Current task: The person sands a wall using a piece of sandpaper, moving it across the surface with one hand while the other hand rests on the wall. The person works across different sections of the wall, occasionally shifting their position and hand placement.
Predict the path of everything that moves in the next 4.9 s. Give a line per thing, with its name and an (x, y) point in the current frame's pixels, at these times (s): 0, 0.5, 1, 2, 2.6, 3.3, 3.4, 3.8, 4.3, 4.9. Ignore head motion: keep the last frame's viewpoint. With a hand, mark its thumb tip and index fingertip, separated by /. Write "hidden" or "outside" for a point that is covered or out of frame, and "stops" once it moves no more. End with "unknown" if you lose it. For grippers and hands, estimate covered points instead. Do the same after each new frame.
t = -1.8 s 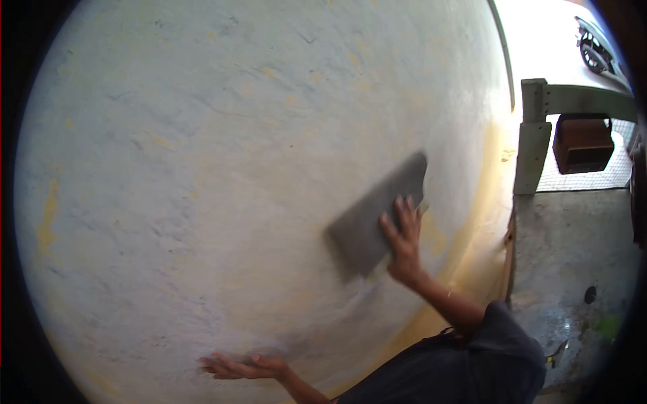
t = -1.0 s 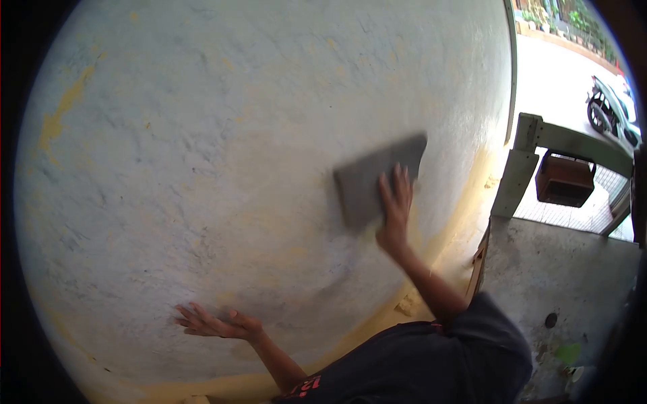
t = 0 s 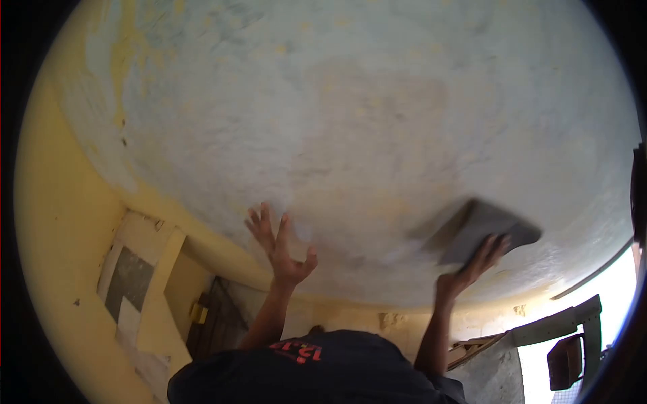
folded dark gray sandpaper: (485, 230) (440, 200) (395, 184) (314, 233) (308, 196) (292, 224) (282, 190) (268, 197) (257, 171) (243, 206)
left hand: (316, 243)/(287, 212) (262, 233)/(224, 200) (246, 239)/(207, 208) (244, 230)/(206, 200) (245, 229)/(207, 199) (245, 230)/(213, 202) (245, 229)/(212, 200) unknown
right hand: (463, 242)/(500, 225) (398, 220)/(449, 205) (356, 211)/(398, 200) (310, 247)/(317, 229) (290, 216)/(306, 201) (279, 236)/(299, 221) (264, 218)/(288, 199) (253, 223)/(272, 199) (248, 202)/(259, 179) (243, 228)/(246, 204)

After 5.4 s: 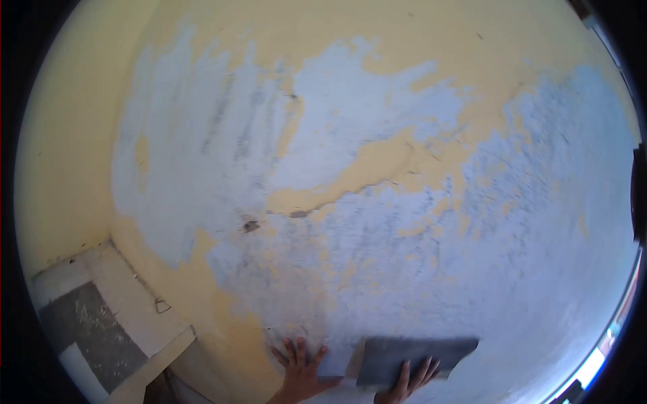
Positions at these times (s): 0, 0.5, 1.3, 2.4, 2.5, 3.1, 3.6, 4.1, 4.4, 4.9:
folded dark gray sandpaper: (409, 360) (421, 334) (420, 327) (391, 353) (417, 331) (411, 347) (400, 354) (431, 334) (414, 363) (455, 345)
left hand: (342, 380)/(325, 346) (342, 380)/(325, 345) (342, 379)/(325, 346) (335, 380)/(314, 343) (336, 378)/(314, 344) (338, 378)/(312, 342) (337, 376)/(313, 340) (339, 378)/(322, 345) stops
right hand: (396, 375)/(409, 357) (401, 364)/(410, 341) (390, 353)/(418, 332) (374, 368)/(380, 352) (392, 357)/(398, 341) (390, 362)/(396, 348) (387, 367)/(392, 353) (404, 359)/(417, 342) (401, 374)/(415, 357) (434, 363)/(453, 348)

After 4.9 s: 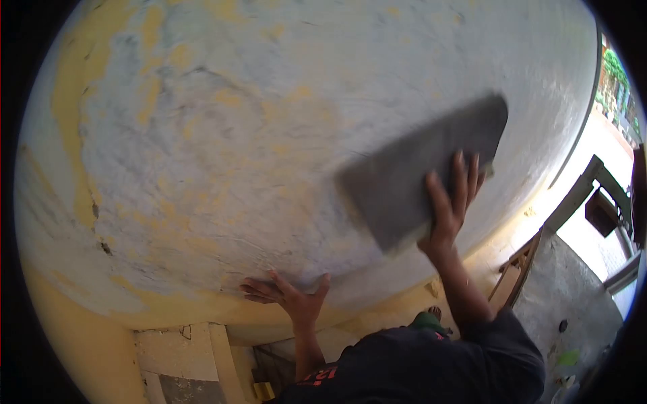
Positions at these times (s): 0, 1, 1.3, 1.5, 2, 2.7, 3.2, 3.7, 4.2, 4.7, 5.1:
folded dark gray sandpaper: (423, 172) (478, 149) (494, 135) (485, 169) (511, 144) (498, 162) (517, 121) (521, 114) (510, 144) (503, 160) (498, 158)
left hand: (326, 275)/(266, 268) (365, 239)/(298, 236) (366, 233)/(306, 227) (360, 232)/(304, 229) (354, 239)/(307, 229) (362, 238)/(296, 231) (439, 239)/(402, 222) (453, 202)/(418, 185) (456, 195)/(421, 180) (458, 191)/(421, 175) (455, 190)/(420, 175)
right hand: (408, 210)/(422, 178) (464, 173)/(481, 150) (475, 171)/(495, 142) (472, 195)/(491, 170) (492, 172)/(509, 149) (486, 177)/(498, 156) (511, 146)/(518, 124) (514, 142)/(523, 122) (503, 163)/(509, 144) (499, 172)/(502, 157) (495, 173)/(496, 157)

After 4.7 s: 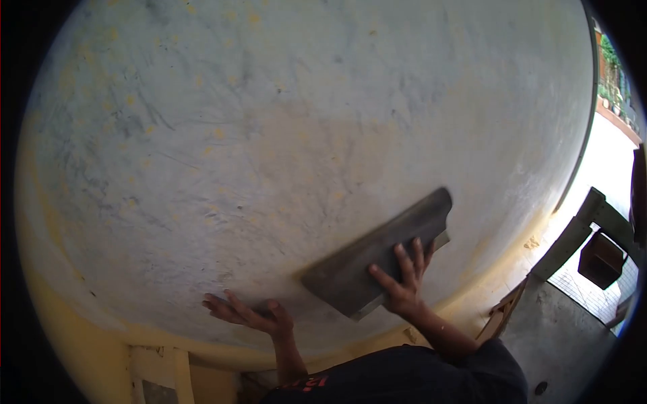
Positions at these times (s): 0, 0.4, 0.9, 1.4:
folded dark gray sandpaper: (379, 257) (358, 261) (354, 223) (329, 210)
right hand: (378, 270)/(368, 258) (357, 278)/(345, 264) (364, 262)/(343, 245) (346, 260)/(325, 241)

